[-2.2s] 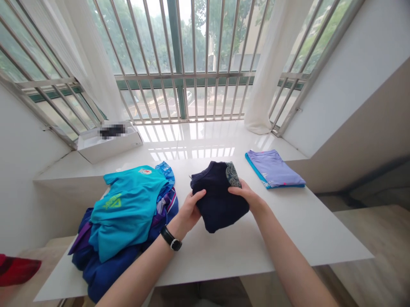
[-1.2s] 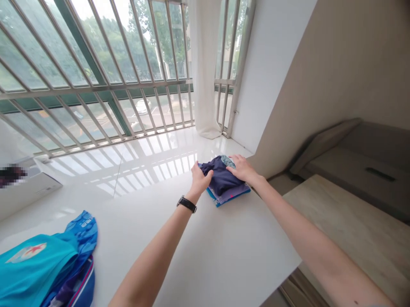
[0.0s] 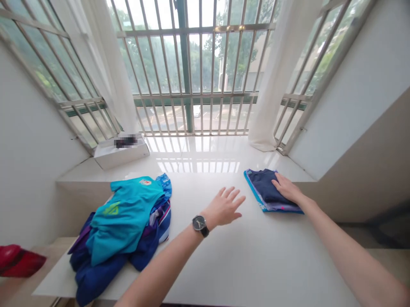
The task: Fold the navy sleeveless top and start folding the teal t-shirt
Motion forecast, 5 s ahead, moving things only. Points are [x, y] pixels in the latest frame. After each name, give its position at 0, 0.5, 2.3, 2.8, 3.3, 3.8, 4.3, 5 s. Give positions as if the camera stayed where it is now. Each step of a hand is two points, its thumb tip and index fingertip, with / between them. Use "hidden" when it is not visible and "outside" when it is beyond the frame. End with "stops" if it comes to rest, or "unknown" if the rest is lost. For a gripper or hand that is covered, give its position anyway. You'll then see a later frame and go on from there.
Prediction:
navy sleeveless top: [268, 186] [270, 194] stops
teal t-shirt with white lettering: [124, 213] [128, 208] [214, 249] [218, 273] [256, 291] [231, 267] [189, 279] [170, 262]
left hand: [241, 214]/[245, 198] [147, 223]/[150, 217] [198, 242]/[209, 220] outside/[187, 269] [189, 306]/[183, 291] [92, 269]/[93, 263] [161, 286]/[185, 270] outside
right hand: [272, 180]/[273, 174] [238, 185]/[236, 179] unknown

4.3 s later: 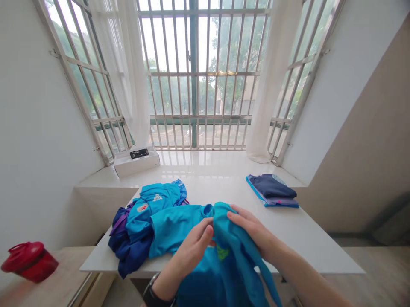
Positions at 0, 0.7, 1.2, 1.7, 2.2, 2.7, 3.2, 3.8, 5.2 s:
teal t-shirt with white lettering: [211, 256] [190, 246] [217, 239] [243, 229] [224, 233] [218, 229] [218, 223] [218, 220] [214, 224]
left hand: [210, 220]/[218, 222] [197, 258]/[201, 243] [157, 226]/[166, 222] [143, 173]/[149, 170] [206, 202]/[204, 195] [204, 199]/[197, 188] [210, 200]/[202, 190] [164, 191]/[160, 189] [172, 247]/[167, 242]
right hand: [228, 216]/[220, 213] [203, 222]/[199, 219] [277, 190]/[273, 188] [287, 151]/[283, 146] [224, 206]/[226, 196] [212, 200]/[216, 191] [227, 195]/[231, 188] [225, 199]/[230, 190] [221, 204]/[225, 193]

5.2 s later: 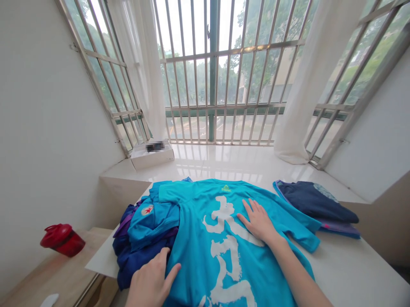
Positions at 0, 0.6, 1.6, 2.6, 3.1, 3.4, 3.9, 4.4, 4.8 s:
teal t-shirt with white lettering: [227, 243] [224, 247] [228, 244] [227, 237] [226, 236] [226, 236] [225, 230] [227, 226] [226, 226]
left hand: [175, 264]/[171, 254] [161, 250]/[160, 247] [164, 256]/[165, 240] [222, 195]/[215, 185] [227, 193]/[222, 184] [251, 194]/[248, 189] [256, 203]/[252, 193] unknown
right hand: [239, 214]/[244, 201] [238, 214]/[244, 201] [258, 210]/[261, 198] [257, 211]/[261, 199] [268, 201]/[269, 195] [287, 200]/[288, 194] [289, 204]/[290, 204] [282, 198]/[284, 198] [279, 198]/[280, 195]

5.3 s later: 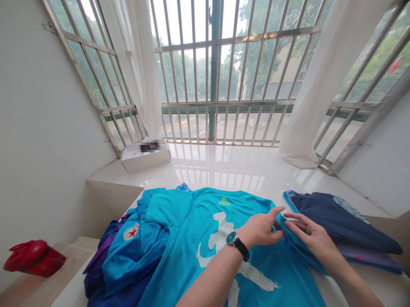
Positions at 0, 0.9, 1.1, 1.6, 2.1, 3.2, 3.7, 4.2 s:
teal t-shirt with white lettering: [231, 254] [230, 254] [231, 253] [229, 255] [233, 268] [227, 267] [225, 259] [225, 257]
left hand: [284, 237]/[286, 210] [269, 210]/[269, 208] [268, 209]/[268, 206] [275, 215]/[266, 210] [263, 221]/[255, 210] [244, 211]/[235, 196] [250, 227]/[252, 210] [250, 229]/[246, 205]
right hand: [285, 222]/[282, 215] [284, 232]/[286, 231] [280, 230]/[279, 228] [287, 218]/[286, 219] [284, 219]/[275, 215] [267, 207]/[268, 208] [270, 202]/[271, 205] [272, 202]/[273, 205]

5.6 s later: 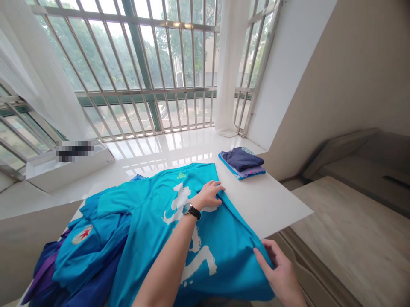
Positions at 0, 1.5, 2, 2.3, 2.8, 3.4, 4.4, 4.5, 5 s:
teal t-shirt with white lettering: [186, 232] [185, 229] [191, 222] [201, 219] [204, 217] [197, 214] [199, 210] stops
left hand: [218, 201]/[226, 190] [205, 198]/[210, 186] [197, 220]/[187, 201] [210, 212]/[198, 195] [137, 193]/[131, 192] [131, 194]/[135, 185] [174, 203]/[173, 192] stops
right hand: [256, 250]/[255, 248] [235, 248]/[234, 253] [200, 192]/[202, 179] [211, 186]/[213, 175] [213, 184]/[215, 174] [163, 174]/[165, 174] [174, 180]/[173, 178] [173, 174]/[176, 179] [183, 165]/[184, 167]

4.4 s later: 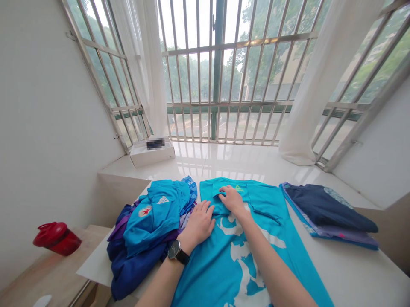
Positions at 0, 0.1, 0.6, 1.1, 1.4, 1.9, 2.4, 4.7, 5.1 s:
teal t-shirt with white lettering: [240, 243] [241, 242] [241, 241] [243, 242] [240, 239] [242, 233] [240, 234] [249, 259] [245, 273]
left hand: [214, 220]/[216, 208] [214, 220]/[216, 207] [213, 221]/[217, 205] [218, 219]/[215, 205] [214, 185]/[216, 183] [211, 178]/[210, 179] [209, 182]/[208, 181] outside outside
right hand: [219, 194]/[219, 192] [220, 188]/[221, 193] [232, 182]/[232, 184] [230, 189]/[231, 192] [229, 191]/[236, 194] [225, 195]/[231, 196] [226, 196]/[233, 198] [210, 198]/[209, 199] [204, 228]/[205, 222]

